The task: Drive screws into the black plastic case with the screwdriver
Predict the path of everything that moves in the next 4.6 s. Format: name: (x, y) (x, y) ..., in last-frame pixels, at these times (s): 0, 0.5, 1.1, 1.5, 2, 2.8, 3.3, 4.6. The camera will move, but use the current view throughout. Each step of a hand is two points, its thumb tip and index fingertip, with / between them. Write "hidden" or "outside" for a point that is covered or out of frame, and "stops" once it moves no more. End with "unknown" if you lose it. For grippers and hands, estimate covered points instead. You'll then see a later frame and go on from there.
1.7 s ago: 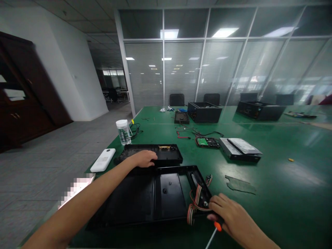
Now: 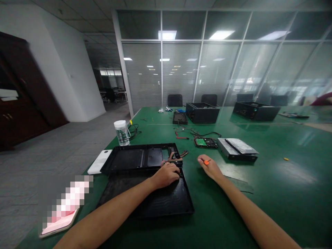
orange and black screwdriver: (206, 163) (210, 160) (212, 159) (199, 153) (198, 159) (194, 167) (193, 166) (184, 162)
left hand: (178, 178)/(178, 180) (182, 176)/(180, 177) (181, 175)/(180, 177) (181, 175)/(180, 176) (181, 176)/(181, 178) (180, 177)/(180, 173) stops
right hand: (199, 160)/(198, 161) (202, 157)/(199, 160) (204, 156)/(201, 160) (201, 161)/(201, 157) (206, 154)/(206, 158) (200, 159)/(200, 164) (199, 159)/(199, 164) (182, 154)/(187, 155)

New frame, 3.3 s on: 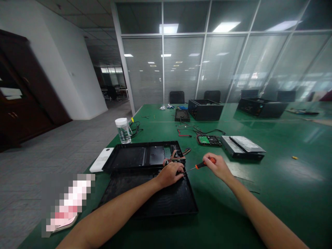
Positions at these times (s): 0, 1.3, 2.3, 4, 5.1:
orange and black screwdriver: (198, 166) (188, 162) (211, 142) (198, 161) (198, 164)
black plastic case panel with ribbon cables: (145, 156) (145, 156) (145, 156) (142, 182) (144, 189)
black plastic case panel with gold strip: (147, 192) (147, 192) (147, 192) (153, 149) (153, 153)
left hand: (183, 176)/(184, 173) (183, 177)/(183, 174) (184, 178)/(185, 178) (153, 210)/(154, 207) (153, 169)/(154, 171)
right hand: (203, 158)/(204, 164) (186, 154)/(191, 154) (216, 151)/(212, 150) (194, 165)/(189, 157) (200, 167)/(200, 167)

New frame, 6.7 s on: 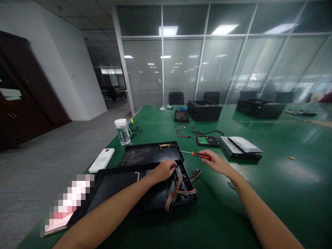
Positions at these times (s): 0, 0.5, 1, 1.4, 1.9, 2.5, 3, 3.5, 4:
orange and black screwdriver: (195, 154) (192, 162) (191, 161) (191, 161) (181, 157) (181, 154) (180, 155) (179, 158) (211, 143)
right hand: (204, 161)/(199, 155) (199, 156)/(198, 158) (198, 157)/(197, 158) (198, 156)/(197, 158) (185, 148)/(187, 147) (178, 149)/(182, 147) (179, 148)/(184, 149) (177, 151)/(181, 151) (220, 150)/(215, 151)

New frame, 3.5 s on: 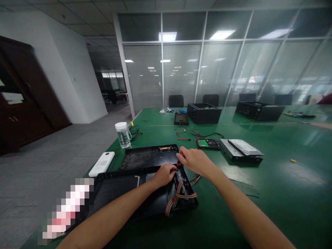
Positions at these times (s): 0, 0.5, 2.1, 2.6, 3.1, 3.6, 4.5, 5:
orange and black screwdriver: (179, 162) (211, 146) hidden (195, 174) (202, 162) (198, 164) (201, 159) (193, 167)
black plastic case panel with ribbon cables: (139, 193) (139, 193) (147, 157) (145, 162) (147, 159) stops
black plastic case panel with gold strip: (151, 157) (151, 157) (149, 188) (142, 202) (141, 196) stops
left hand: (176, 172)/(178, 172) (175, 171)/(177, 172) (150, 221)/(149, 219) (142, 240)/(145, 236) (178, 184)/(178, 179) (181, 180)/(179, 182) (177, 179)/(179, 178) (177, 179)/(178, 176)
right hand: (178, 155)/(182, 155) (220, 154)/(216, 154) (187, 175)/(184, 173) (201, 173)/(192, 163) (199, 165)/(197, 164) (196, 166)/(195, 166) (208, 154)/(207, 154) (199, 160)/(199, 161)

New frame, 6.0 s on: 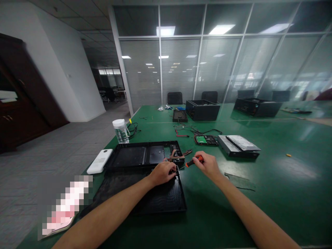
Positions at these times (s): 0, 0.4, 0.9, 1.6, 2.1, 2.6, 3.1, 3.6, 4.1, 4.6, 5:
orange and black screwdriver: (188, 165) (186, 165) (177, 158) (179, 160) (180, 161) (215, 139) (188, 233) (206, 236) (206, 184) (206, 157) (199, 159)
black plastic case panel with ribbon cables: (144, 156) (144, 156) (144, 156) (144, 156) (144, 156) (144, 156) (142, 158) (145, 157) (143, 175) (144, 195) (139, 189)
black plastic case panel with gold strip: (137, 191) (137, 191) (137, 191) (137, 191) (137, 191) (137, 191) (136, 194) (151, 199) (151, 172) (151, 153) (151, 153)
left hand: (175, 174)/(176, 172) (175, 174)/(176, 172) (175, 175)/(175, 171) (176, 175)/(177, 168) (176, 175)/(177, 168) (177, 181)/(179, 178) (168, 161)/(170, 153) (156, 168)/(156, 166) (158, 202)/(156, 197) (153, 234)/(154, 226) (162, 174)/(164, 172)
right hand: (194, 159)/(195, 158) (188, 161)/(194, 161) (173, 153)/(177, 153) (176, 149)/(182, 150) (176, 149)/(184, 154) (216, 149)/(214, 147) (184, 218)/(182, 211) (205, 222)/(204, 224) unknown

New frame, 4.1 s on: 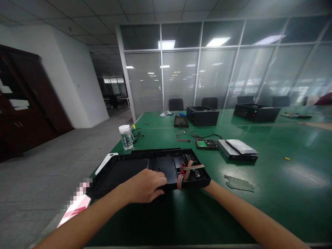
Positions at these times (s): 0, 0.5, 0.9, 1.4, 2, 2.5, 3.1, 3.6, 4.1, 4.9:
orange and black screwdriver: (206, 183) (206, 159) (199, 161) (193, 165) (198, 157) (195, 151) (192, 161) (192, 161) (190, 162) (185, 157)
black plastic case panel with ribbon cables: (149, 173) (149, 192) (145, 187) stops
black plastic case panel with gold strip: (156, 172) (155, 155) stops
left hand: (163, 193)/(161, 190) (158, 223)/(160, 217) (165, 174)/(167, 172) (170, 165)/(172, 166) (180, 168)/(181, 169) (179, 169)/(181, 168) stops

